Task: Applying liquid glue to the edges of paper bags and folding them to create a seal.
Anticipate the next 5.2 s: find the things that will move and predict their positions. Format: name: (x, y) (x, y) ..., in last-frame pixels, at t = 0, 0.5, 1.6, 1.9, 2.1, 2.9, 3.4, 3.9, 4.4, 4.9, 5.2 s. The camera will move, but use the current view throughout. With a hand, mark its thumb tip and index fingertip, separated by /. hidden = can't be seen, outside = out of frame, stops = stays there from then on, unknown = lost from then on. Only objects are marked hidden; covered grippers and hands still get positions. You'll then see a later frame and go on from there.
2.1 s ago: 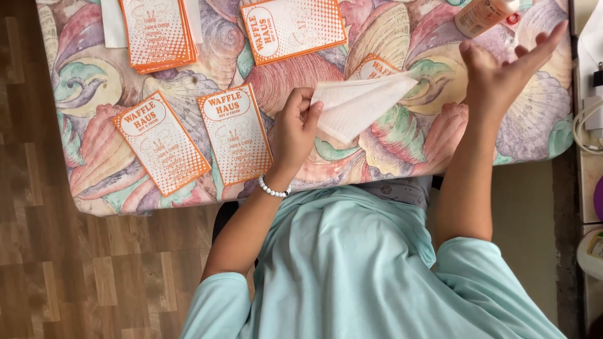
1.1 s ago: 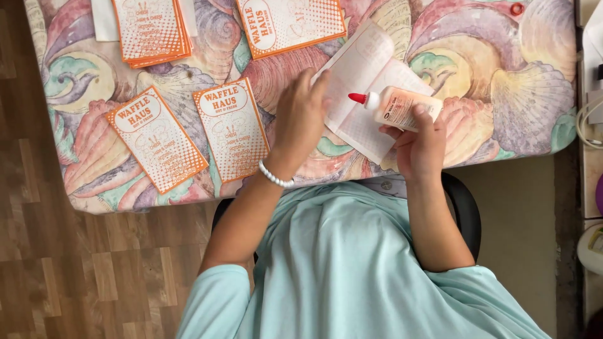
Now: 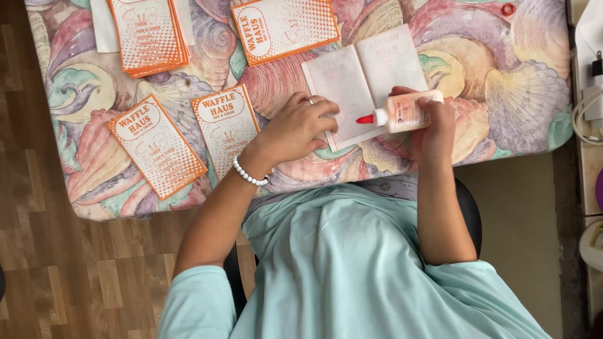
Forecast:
white and orange Waffle Haus paper bag: (366, 85) (352, 91) (349, 83) stops
glue bottle with red tip: (408, 111) (394, 113) (375, 126) (365, 134) (365, 134) (367, 136) (364, 137) (371, 133) (366, 137) (375, 133) (364, 139)
left hand: (321, 144)/(332, 131) (324, 149)/(332, 140) (312, 160)/(323, 146) (314, 161)/(323, 146) (314, 162)/(323, 149) stops
right hand: (423, 103)/(406, 92) (390, 109)/(396, 99) (372, 126)/(388, 111) (358, 137)/(378, 120) (358, 138)/(379, 120) (363, 137)/(384, 121) (358, 138)/(380, 122) (365, 135)/(386, 119) (362, 139)/(385, 122) (369, 134)/(393, 119) (358, 140)/(381, 124)

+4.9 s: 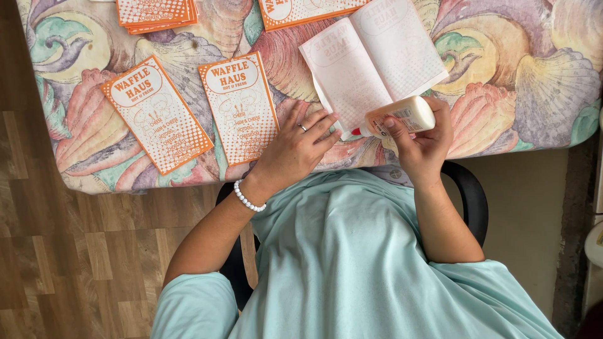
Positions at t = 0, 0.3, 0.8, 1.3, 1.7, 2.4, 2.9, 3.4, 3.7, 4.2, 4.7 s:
glue bottle with red tip: (398, 118) (385, 124) (402, 116) (420, 107) (439, 99) (460, 89) (481, 80) (497, 70) (508, 63) (522, 82) (455, 90)
right hand: (390, 118)/(418, 104) (378, 124)/(404, 109) (395, 116)/(422, 102) (417, 105)/(446, 94) (436, 95)/(462, 91) (458, 84)/(482, 85) (480, 72)/(506, 76) (498, 61)/(520, 70) (508, 52)/(531, 65) (522, 75)/(572, 69) (452, 84)/(479, 84)

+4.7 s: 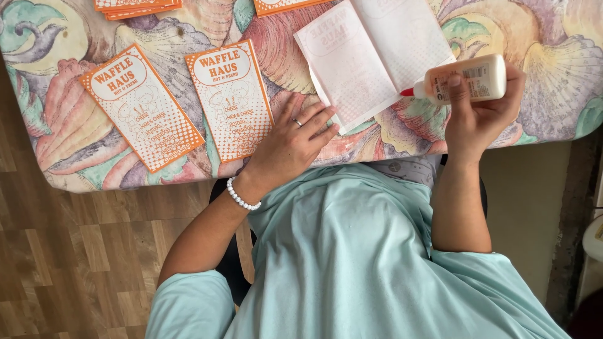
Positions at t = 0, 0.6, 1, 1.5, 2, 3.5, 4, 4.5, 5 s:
glue bottle with red tip: (460, 81) (489, 73) (419, 102) (452, 86) (512, 76) (507, 56) (506, 57) (410, 23) (342, 22)
left hand: (323, 141)/(336, 127) (323, 142)/(335, 128) (324, 140)/(337, 128) (322, 141)/(335, 128) (302, 115)/(309, 100) (348, 117)/(321, 72) (354, 126)/(322, 70) (303, 71)/(306, 46) (275, 56)/(297, 44)
right hand: (457, 74)/(485, 74) (489, 65)/(516, 72) (413, 96)/(442, 87) (450, 79)/(476, 79) (527, 71)/(515, 61) (524, 46)/(513, 42) (524, 48)/(510, 35) (395, 30)/(436, 3) (327, 25)/(358, 6)

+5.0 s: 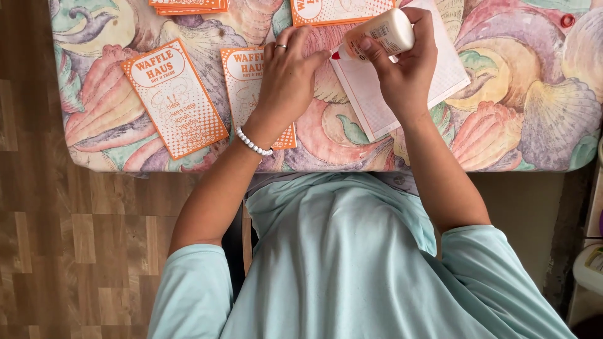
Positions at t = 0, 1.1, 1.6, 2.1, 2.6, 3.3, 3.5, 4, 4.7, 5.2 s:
glue bottle with red tip: (377, 37) (374, 47) (367, 32) (372, 44) (379, 58) (390, 81) (393, 92) (403, 112) (485, 121) (575, 86)
left hand: (306, 62)/(327, 53) (300, 69)/(328, 51) (304, 66)/(328, 50) (305, 67)/(329, 53) (308, 64)/(328, 51) (302, 65)/(327, 57) (303, 65)/(327, 56) (307, 64)/(327, 56) (310, 66)/(324, 61) (350, 52)/(367, 32)
right hand: (363, 38)/(392, 24) (361, 47)/(390, 36) (353, 33)/(381, 20) (358, 44)/(388, 34) (366, 59)/(395, 46) (377, 83)/(407, 71) (380, 95)/(411, 81) (390, 115)/(419, 101) (484, 115)/(510, 114) (589, 91)/(586, 73)

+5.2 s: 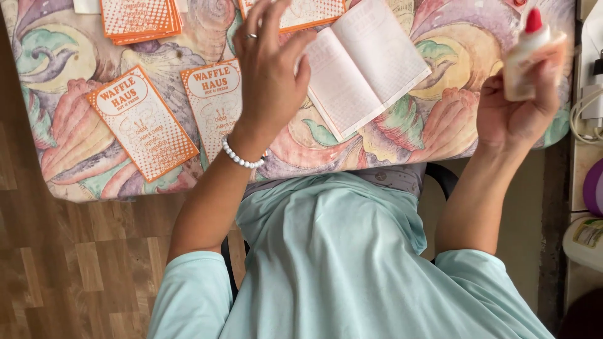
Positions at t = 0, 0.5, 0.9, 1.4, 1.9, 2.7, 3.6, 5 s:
white and orange Waffle Haus paper bag: (359, 68) (361, 63) (357, 66) (358, 66) (357, 64) (356, 64) (354, 66) (342, 93)
glue bottle with red tip: (530, 62) (486, 59) (486, 78) (467, 106) (446, 107) (452, 101) (487, 88) (498, 74)
left hand: (302, 56)/(312, 35) (371, 65)/(391, 49) (385, 37)/(421, 36) (372, 64)/(384, 71) (360, 59)/(380, 75) (364, 62)/(380, 75) (367, 54)/(378, 66) (330, 115)/(333, 115)
right hand: (542, 66)/(542, 48) (481, 61)/(492, 52) (465, 84)/(505, 69) (454, 114)/(467, 90) (431, 114)/(438, 96) (434, 104)/(441, 96) (492, 86)/(494, 71) (377, 137)/(375, 132)

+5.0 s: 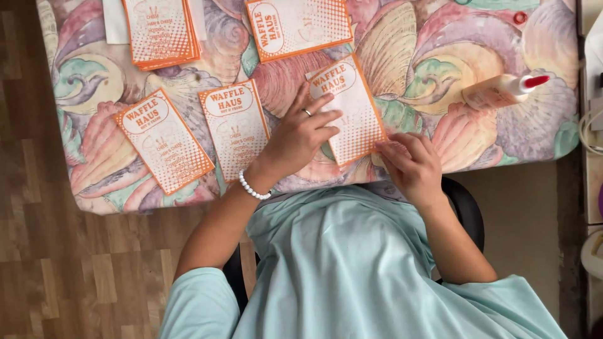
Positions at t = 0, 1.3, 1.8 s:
left hand: (334, 131)/(337, 130) (342, 160)/(342, 158) (344, 168)/(343, 159)
right hand: (381, 151)/(378, 146) (371, 155)/(368, 155) (358, 170)/(351, 158)

